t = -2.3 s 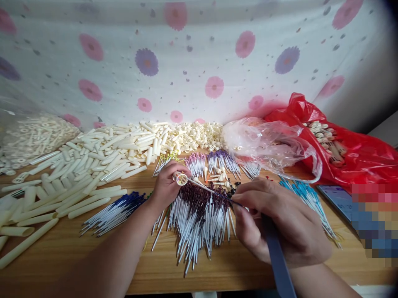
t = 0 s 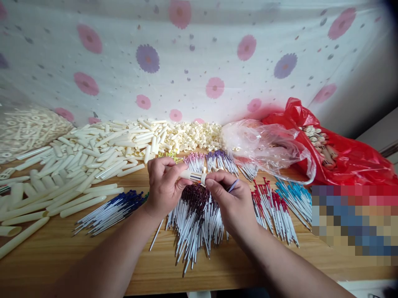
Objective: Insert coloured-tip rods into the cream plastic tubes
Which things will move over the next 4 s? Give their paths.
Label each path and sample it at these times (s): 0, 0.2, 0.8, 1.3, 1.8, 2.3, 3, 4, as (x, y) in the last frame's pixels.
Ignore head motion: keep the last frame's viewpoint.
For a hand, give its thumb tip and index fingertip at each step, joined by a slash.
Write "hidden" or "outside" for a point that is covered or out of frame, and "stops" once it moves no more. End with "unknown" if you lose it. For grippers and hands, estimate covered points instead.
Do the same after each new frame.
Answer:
cream slotted plastic tube: (194, 176) (191, 173) (162, 150) (153, 150) (149, 155) (162, 165) (169, 169) (186, 179)
blue-grey tweezers: (233, 185) (231, 181) (197, 200) (165, 203) (206, 175) (216, 176) (229, 184) (230, 229)
white rod with green tip: hidden hidden hidden hidden (173, 184) (184, 170) (192, 169) (205, 186)
left hand: (191, 184)/(189, 166) (189, 181)/(185, 165) (159, 153)/(162, 157) (149, 151)/(156, 156) (164, 155)/(162, 160) (188, 170)/(188, 170) (194, 174)/(194, 175) (192, 173)/(192, 173)
right hand: (207, 182)/(204, 185) (208, 181)/(201, 179) (192, 199)/(185, 200) (167, 204)/(167, 206) (192, 180)/(194, 181) (196, 177)/(200, 173) (213, 172)/(211, 173) (216, 196)/(214, 197)

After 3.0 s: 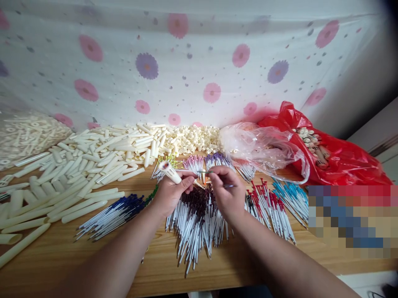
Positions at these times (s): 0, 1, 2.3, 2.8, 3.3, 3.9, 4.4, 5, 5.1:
cream slotted plastic tube: (170, 172) (187, 182) (180, 164) (172, 160) (160, 168) (164, 169) (178, 180) (189, 186) (190, 187)
blue-grey tweezers: (228, 185) (230, 227) (232, 174) (200, 204) (222, 173) (213, 196) (250, 212) (250, 246) (240, 237)
white rod with green tip: (192, 172) (206, 187) hidden hidden hidden hidden hidden hidden hidden
white rod with dark brown tip: hidden hidden hidden hidden (199, 170) (187, 173) (213, 173) (209, 190) (207, 190)
left hand: (194, 177)/(194, 177) (193, 176)/(192, 176) (178, 171)/(178, 165) (171, 163)/(172, 164) (185, 169)/(182, 169) (190, 174)/(185, 177) (195, 178)/(192, 184) (197, 179)/(196, 183) (197, 180)/(196, 184)
right hand: (213, 175)/(210, 176) (216, 197)/(214, 198) (214, 175)/(209, 176) (201, 205)/(196, 209) (203, 177)/(208, 180) (201, 186)/(194, 183) (233, 184)/(229, 179) (227, 207)/(222, 201) (221, 205)/(216, 199)

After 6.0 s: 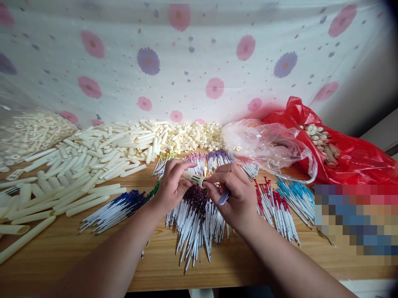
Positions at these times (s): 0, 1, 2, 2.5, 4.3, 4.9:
cream slotted plastic tube: (193, 178) (189, 166) (193, 165) (187, 165) (178, 165) (179, 164)
blue-grey tweezers: (223, 198) (254, 161) (240, 188) (251, 176) hidden outside
left hand: (192, 184)/(198, 166) (187, 171)/(187, 169) (189, 172)/(188, 170) (191, 173)/(188, 173) (193, 177)/(187, 175) (194, 176)/(188, 174)
right hand: (209, 182)/(208, 185) (231, 161)/(227, 161) (243, 200)/(245, 204) (239, 179)/(243, 186) outside/(203, 295) outside/(250, 297)

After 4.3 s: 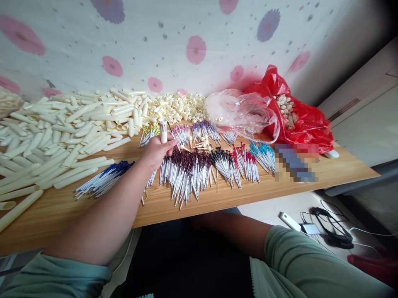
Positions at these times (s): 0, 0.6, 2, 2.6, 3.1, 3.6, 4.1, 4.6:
cream slotted plastic tube: (164, 132) (164, 131) (157, 129) (164, 133) (169, 133) (176, 146) (181, 151) (183, 150)
blue-grey tweezers: hidden (253, 208) (199, 144) (199, 137) (208, 137) (263, 153) (231, 160) (224, 158)
white rod with black tip: hidden hidden (172, 132) (184, 146) (182, 149) (216, 134) (199, 140) (196, 140)
left hand: (179, 142)/(173, 141) (179, 142)/(174, 140) (177, 136)/(174, 140) (182, 141)/(180, 141) (187, 145)/(184, 148) (185, 145)/(185, 146) (191, 148)/(188, 151) (191, 148)/(189, 149)
right hand: (192, 228)/(193, 224) (235, 209)/(223, 211) (182, 151)/(185, 154) (182, 139)/(187, 142) (187, 141)/(187, 141) (237, 144)/(237, 137) (211, 149)/(208, 146) (206, 147)/(203, 145)

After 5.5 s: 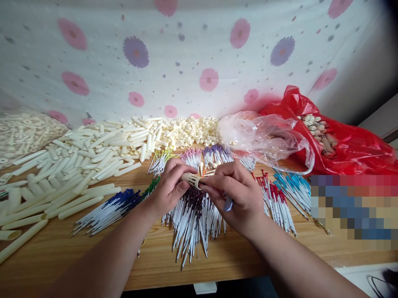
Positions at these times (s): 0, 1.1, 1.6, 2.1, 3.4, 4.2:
cream slotted plastic tube: (192, 179) (189, 171) (191, 170) (191, 171) (171, 172) (183, 181)
blue-grey tweezers: (228, 203) (279, 160) (271, 198) (272, 190) (211, 167) (300, 235)
white rod with red tip: hidden hidden hidden hidden (189, 182) (226, 186)
left hand: (188, 185)/(197, 175) (189, 174)/(187, 172) (190, 174)/(188, 172) (190, 175)/(189, 174) (192, 180)/(194, 182) (195, 178)/(194, 178)
right hand: (207, 185)/(205, 184) (248, 156)/(241, 154) (265, 202)/(265, 205) (266, 204)/(270, 210) (188, 173)/(193, 175) (247, 194)/(246, 193)

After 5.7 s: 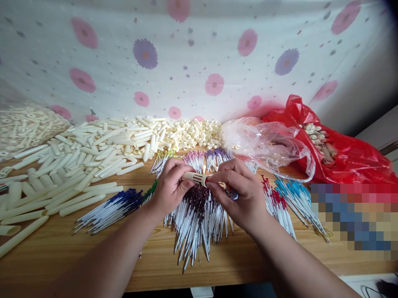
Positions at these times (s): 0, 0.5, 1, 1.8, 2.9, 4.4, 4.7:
cream slotted plastic tube: (195, 177) (195, 174) (189, 169) (185, 173) (167, 165) (191, 181) (192, 177)
blue-grey tweezers: (234, 196) (234, 190) (278, 198) (299, 193) (221, 175) (274, 230) (257, 222)
white rod with turquoise tip: hidden hidden hidden (283, 178) (191, 181) (222, 189) (216, 187)
left hand: (194, 184)/(196, 173) (192, 179)/(190, 169) (187, 171)/(187, 166) (197, 178)/(194, 177) (194, 172)/(192, 176) (201, 177)/(200, 178) (200, 178)/(198, 174)
right hand: (215, 182)/(209, 185) (211, 182)/(203, 182) (271, 195)/(266, 195) (278, 191)/(279, 196) (202, 174)/(201, 172) (237, 200)/(237, 200) (226, 199)/(226, 199)

